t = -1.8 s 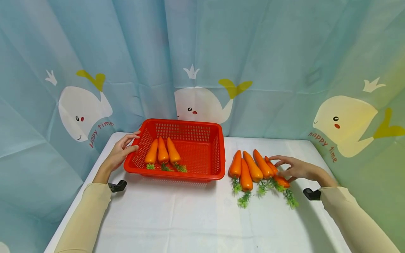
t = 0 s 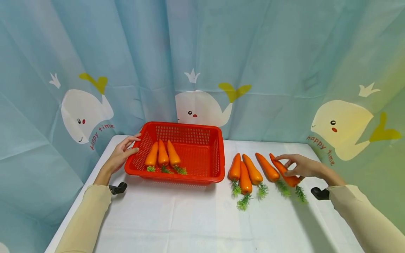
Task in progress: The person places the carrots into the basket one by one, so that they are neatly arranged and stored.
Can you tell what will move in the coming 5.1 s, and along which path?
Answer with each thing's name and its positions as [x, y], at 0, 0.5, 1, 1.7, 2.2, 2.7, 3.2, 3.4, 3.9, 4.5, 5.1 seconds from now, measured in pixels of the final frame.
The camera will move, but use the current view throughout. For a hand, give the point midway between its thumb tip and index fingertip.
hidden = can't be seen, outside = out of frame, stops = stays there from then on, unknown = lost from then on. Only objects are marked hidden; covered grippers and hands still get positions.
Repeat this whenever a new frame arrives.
orange toy carrot: [286, 173] [294, 160] [297, 148] [281, 143] [245, 136] [212, 139] [193, 148] [189, 149] [183, 156] stops
right hand: [286, 168] [295, 156] [302, 143] [285, 140] [248, 132] [213, 135] [194, 145] [191, 146] [186, 151] stops

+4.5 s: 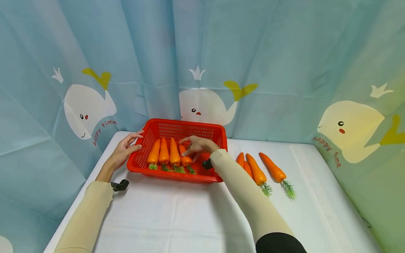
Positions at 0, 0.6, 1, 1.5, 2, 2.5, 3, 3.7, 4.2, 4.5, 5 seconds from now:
orange toy carrot: [273, 169] [273, 169] [273, 169] [273, 169] [273, 169] [273, 169] [273, 169] [273, 169] [276, 167] [276, 168] [281, 163]
right hand: [187, 151] [188, 150] [189, 146] [201, 138] [237, 134] [275, 137] [288, 145] [278, 159] [276, 163] [276, 163] [278, 158]

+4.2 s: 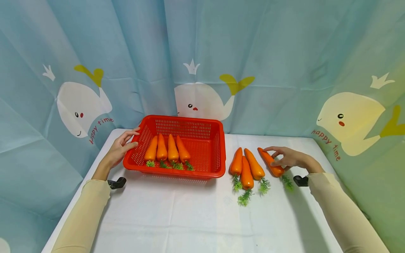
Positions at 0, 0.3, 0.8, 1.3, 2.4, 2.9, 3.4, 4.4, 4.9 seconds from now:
orange toy carrot: [271, 163] [272, 163] [276, 158] [272, 139] [206, 137] [193, 145] [191, 149] stops
right hand: [274, 158] [274, 158] [276, 153] [276, 133] [206, 132] [194, 140] [192, 144] [192, 146] [196, 140]

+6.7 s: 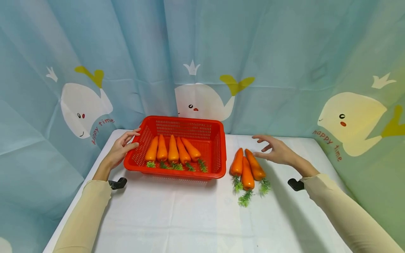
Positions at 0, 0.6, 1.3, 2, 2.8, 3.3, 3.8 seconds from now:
orange toy carrot: [255, 166] [255, 166] [255, 167] [257, 165] [266, 153] [262, 145] [229, 131]
right hand: [261, 146] [258, 157] [258, 160] [260, 159] [268, 147] [265, 139] [232, 126]

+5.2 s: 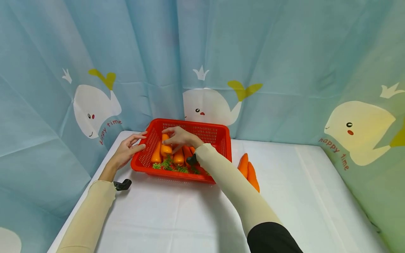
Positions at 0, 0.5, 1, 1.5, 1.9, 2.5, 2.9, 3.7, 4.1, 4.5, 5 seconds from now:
right hand: [170, 139] [169, 141] [168, 142] [174, 139] [185, 136] [217, 139] [243, 148] [260, 159] [259, 166] [256, 171] [255, 172]

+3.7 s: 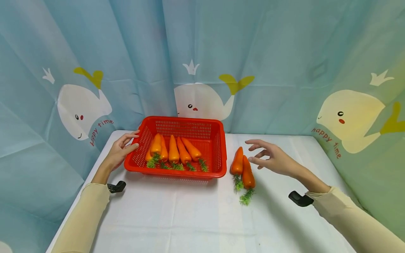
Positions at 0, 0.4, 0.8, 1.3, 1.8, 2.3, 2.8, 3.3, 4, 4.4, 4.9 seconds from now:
orange toy carrot: [248, 174] [248, 174] [248, 173] [249, 173] [250, 174] [257, 171] [260, 157] [248, 149] [203, 137] [181, 139] [171, 146]
right hand: [255, 153] [253, 160] [251, 165] [250, 166] [251, 166] [257, 163] [260, 148] [247, 138] [207, 129] [186, 132] [175, 138]

